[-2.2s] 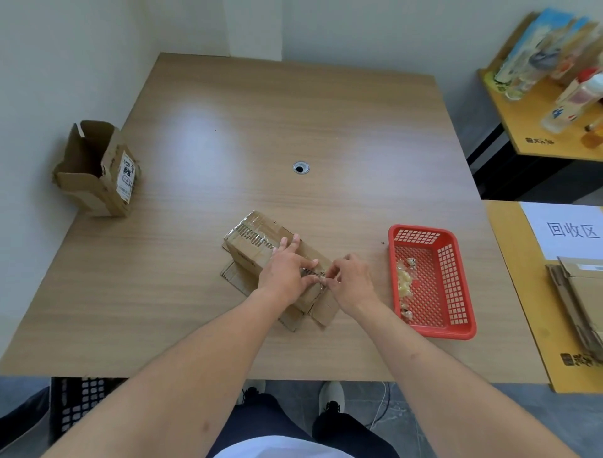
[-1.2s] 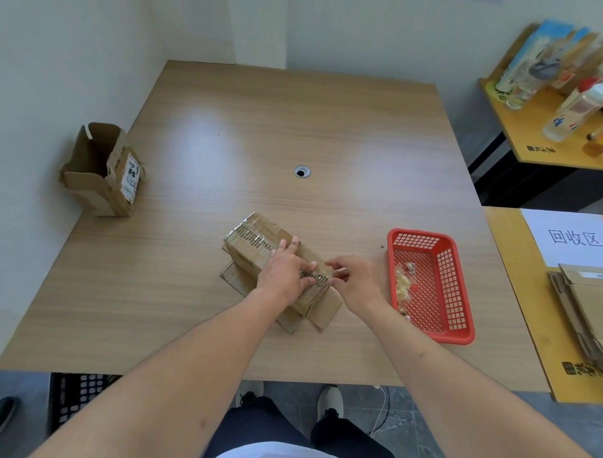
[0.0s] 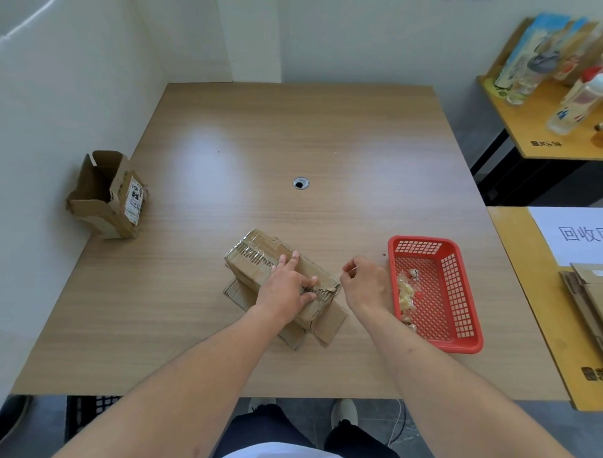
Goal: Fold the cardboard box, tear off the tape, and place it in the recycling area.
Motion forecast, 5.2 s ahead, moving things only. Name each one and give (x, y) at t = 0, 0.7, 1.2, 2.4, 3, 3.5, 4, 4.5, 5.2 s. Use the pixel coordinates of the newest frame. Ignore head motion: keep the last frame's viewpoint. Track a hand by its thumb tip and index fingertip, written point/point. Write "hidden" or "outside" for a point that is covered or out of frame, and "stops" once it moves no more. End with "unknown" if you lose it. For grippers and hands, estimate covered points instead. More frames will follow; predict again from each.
taped brown cardboard box: (282, 281) (283, 281) (284, 281) (311, 282) (327, 276) (315, 283) (308, 300) (300, 284) (303, 269)
left hand: (315, 293)/(316, 276) (325, 291)/(324, 276) (325, 295)/(327, 277) (351, 297)/(355, 281) (369, 285)/(368, 270) (338, 285)/(347, 260) (311, 295)/(321, 275) (298, 277)/(289, 254) (315, 275)/(307, 248)
right hand: (348, 273)/(344, 271) (335, 290)/(334, 279) (351, 284)/(352, 283) (369, 273)/(381, 273) (421, 287)/(415, 282) (357, 287)/(367, 275) (343, 262)/(340, 252) (311, 279)/(309, 254) (347, 304)/(343, 277)

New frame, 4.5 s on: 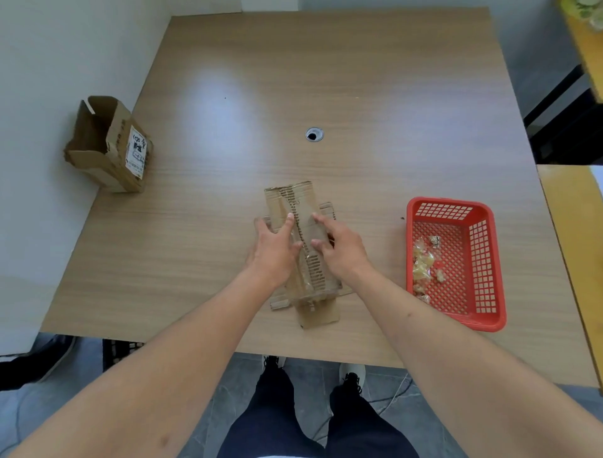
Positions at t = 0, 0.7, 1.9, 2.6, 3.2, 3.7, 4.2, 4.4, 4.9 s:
taped brown cardboard box: (302, 247) (306, 231) (307, 233) (305, 235) stops
left hand: (300, 241)/(292, 215) (319, 239)/(312, 209) (319, 237)/(334, 214) (320, 238)/(333, 214) (339, 249)/(333, 216) stops
right hand: (314, 242)/(314, 215) (352, 271)/(350, 243) (361, 259)/(357, 251) (336, 257)/(339, 252) (349, 260)/(348, 264) (352, 255)/(359, 235) (345, 266)/(340, 260) (347, 264)/(342, 262) (339, 268)/(348, 249)

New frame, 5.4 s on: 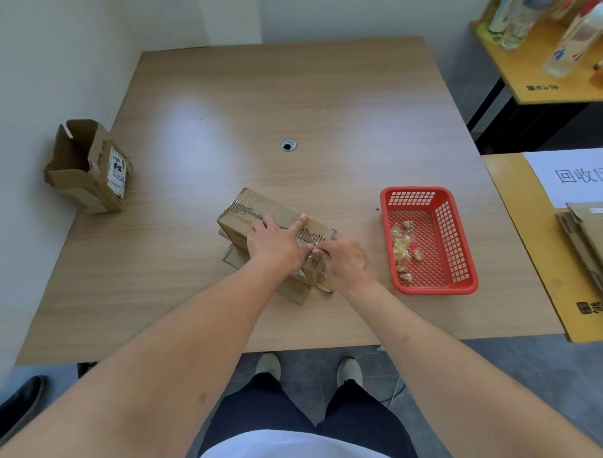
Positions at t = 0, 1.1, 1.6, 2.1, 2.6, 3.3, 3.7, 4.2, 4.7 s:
taped brown cardboard box: (276, 239) (273, 233) (274, 232) (274, 231) (274, 232) (275, 228) stops
right hand: (315, 248)/(317, 252) (331, 238)/(340, 221) (318, 248)/(328, 246) (334, 246)/(336, 253) (316, 245)/(312, 243) (329, 249)/(327, 249) (321, 238)/(325, 242) (329, 250)/(329, 250) (330, 243)/(334, 236)

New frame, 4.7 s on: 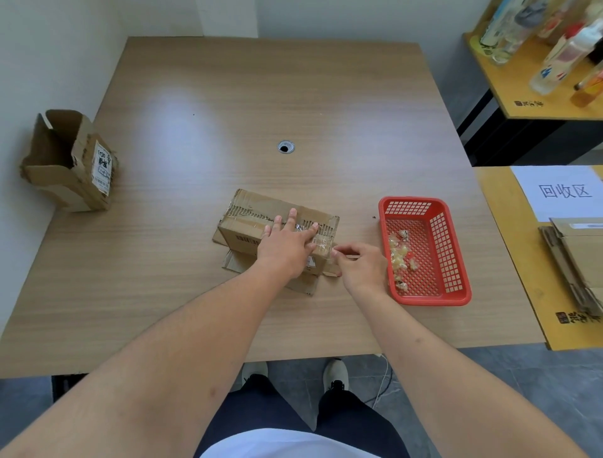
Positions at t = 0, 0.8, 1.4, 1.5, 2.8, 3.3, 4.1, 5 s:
taped brown cardboard box: (277, 234) (279, 232) (315, 232) (321, 231) (302, 239) (298, 237) (299, 237) (288, 236)
left hand: (312, 241)/(314, 221) (312, 237)/(315, 218) (350, 237)/(352, 218) (356, 237)/(356, 216) (342, 251)/(335, 234) (341, 250)/(332, 234) (314, 247)/(323, 227) (278, 232)/(283, 215)
right hand: (333, 254)/(336, 247) (334, 273)/(336, 278) (396, 247)/(396, 245) (400, 250)/(400, 250) (356, 255)/(357, 235) (344, 250)/(352, 254) (335, 259)/(341, 239) (297, 227)/(309, 195)

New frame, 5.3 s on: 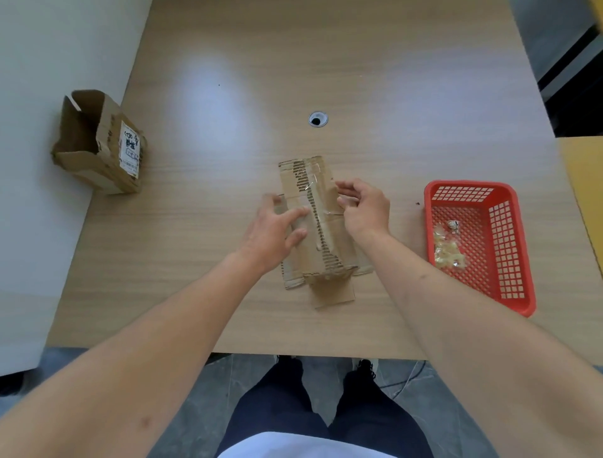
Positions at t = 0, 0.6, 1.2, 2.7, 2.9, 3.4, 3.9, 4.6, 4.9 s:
taped brown cardboard box: (317, 224) (305, 234) (299, 243) (299, 243) (299, 242) (296, 241) stops
left hand: (304, 229)/(305, 206) (314, 230)/(316, 201) (335, 252)/(306, 212) (336, 250)/(307, 216) (347, 248)/(306, 214) (349, 251)/(348, 229) (331, 243)/(341, 248) (339, 232)/(342, 234) (335, 230)/(339, 231)
right hand: (343, 203)/(336, 186) (322, 269)/(329, 217) (366, 251)/(367, 253) (363, 252)/(364, 249) (364, 252)/(364, 257) (360, 253)/(360, 246) (359, 253)/(356, 247) (358, 249)/(355, 250) (351, 248)/(352, 254)

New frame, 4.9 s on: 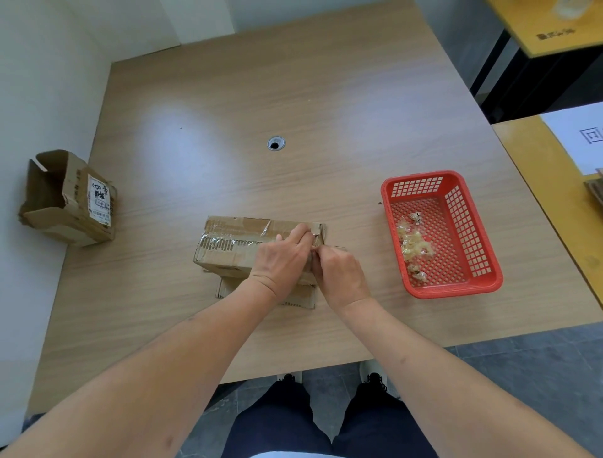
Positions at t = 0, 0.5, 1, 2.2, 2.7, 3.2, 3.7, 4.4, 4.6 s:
taped brown cardboard box: (260, 253) (256, 254) (256, 255) (257, 255) (255, 254) (262, 252) (269, 252) (293, 250) (301, 253)
clear packing tape strip: hidden hidden (260, 239) (261, 239) (259, 239) (264, 231) (275, 235) (295, 229) (304, 235)
left hand: (299, 239)/(304, 239) (307, 252)/(301, 222) (305, 256)/(302, 230) (306, 256)/(303, 230) (306, 256)/(303, 227) (302, 278)/(295, 222) (288, 255)/(243, 229) (307, 278)/(283, 222) (296, 282)/(283, 222)
right hand: (318, 253)/(320, 259) (312, 253)/(320, 254) (321, 253)/(320, 252) (321, 242)/(318, 242) (313, 242)/(318, 230) (311, 252)/(299, 235) (310, 254)/(309, 251) (314, 259)/(304, 245) (311, 267)/(304, 254)

